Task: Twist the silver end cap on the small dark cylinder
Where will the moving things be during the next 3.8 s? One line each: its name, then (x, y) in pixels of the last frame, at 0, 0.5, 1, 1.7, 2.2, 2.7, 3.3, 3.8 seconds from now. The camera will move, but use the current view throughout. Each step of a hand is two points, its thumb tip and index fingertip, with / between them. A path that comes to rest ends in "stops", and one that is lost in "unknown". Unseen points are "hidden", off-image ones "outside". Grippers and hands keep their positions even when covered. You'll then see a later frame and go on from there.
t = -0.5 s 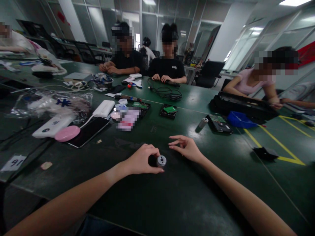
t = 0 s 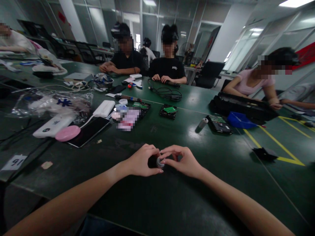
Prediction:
tiny metal part: (160, 160) (164, 156) (161, 158) (170, 148) (162, 159) (162, 159) (171, 144) (169, 145)
left hand: (163, 174)/(161, 160) (161, 172)/(166, 161) (161, 171)/(164, 161) (161, 171)/(167, 160) (161, 171)/(163, 162) (161, 171)/(162, 163) (160, 171)/(166, 161) (160, 171)/(166, 161)
right hand: (162, 162)/(159, 152) (164, 155)/(162, 148) (163, 158)/(162, 154) (170, 150)/(170, 145) (162, 162)/(161, 158) (162, 161)/(162, 152) (171, 145)/(172, 143) (169, 146)/(170, 145)

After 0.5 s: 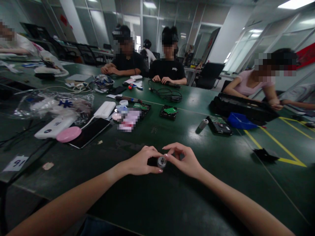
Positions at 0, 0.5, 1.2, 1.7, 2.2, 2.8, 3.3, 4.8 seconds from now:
tiny metal part: (164, 157) (162, 159) (170, 149) (163, 160) (162, 160) (171, 145) stops
right hand: (164, 156)/(162, 149) (164, 159)/(162, 155) (171, 150)/(170, 146) (162, 162)/(162, 159) (162, 162)/(162, 153) (172, 146)/(172, 144) (169, 147)/(170, 145) (171, 149)/(170, 145)

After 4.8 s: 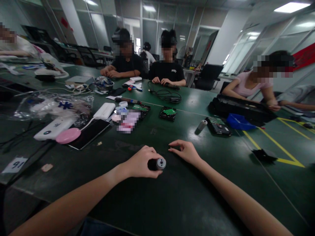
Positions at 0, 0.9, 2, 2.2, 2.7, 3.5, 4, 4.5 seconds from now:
tiny metal part: (169, 147) (159, 162) (169, 149) (169, 147) (160, 161) (161, 162) (159, 162) (170, 149)
right hand: (170, 150)/(169, 146) (159, 167)/(160, 159) (170, 149)/(170, 145) (170, 150)/(169, 145) (162, 162)/(162, 156) (162, 165)/(158, 156) (160, 165)/(157, 157) (170, 150)/(170, 146)

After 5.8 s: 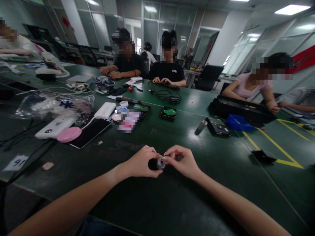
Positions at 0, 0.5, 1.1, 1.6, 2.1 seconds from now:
tiny metal part: (163, 157) (205, 227) (205, 227) hidden hidden
right hand: (163, 157)/(165, 155) (194, 146)/(187, 141) outside/(207, 209) (191, 218)/(195, 215) (180, 178)/(184, 181)

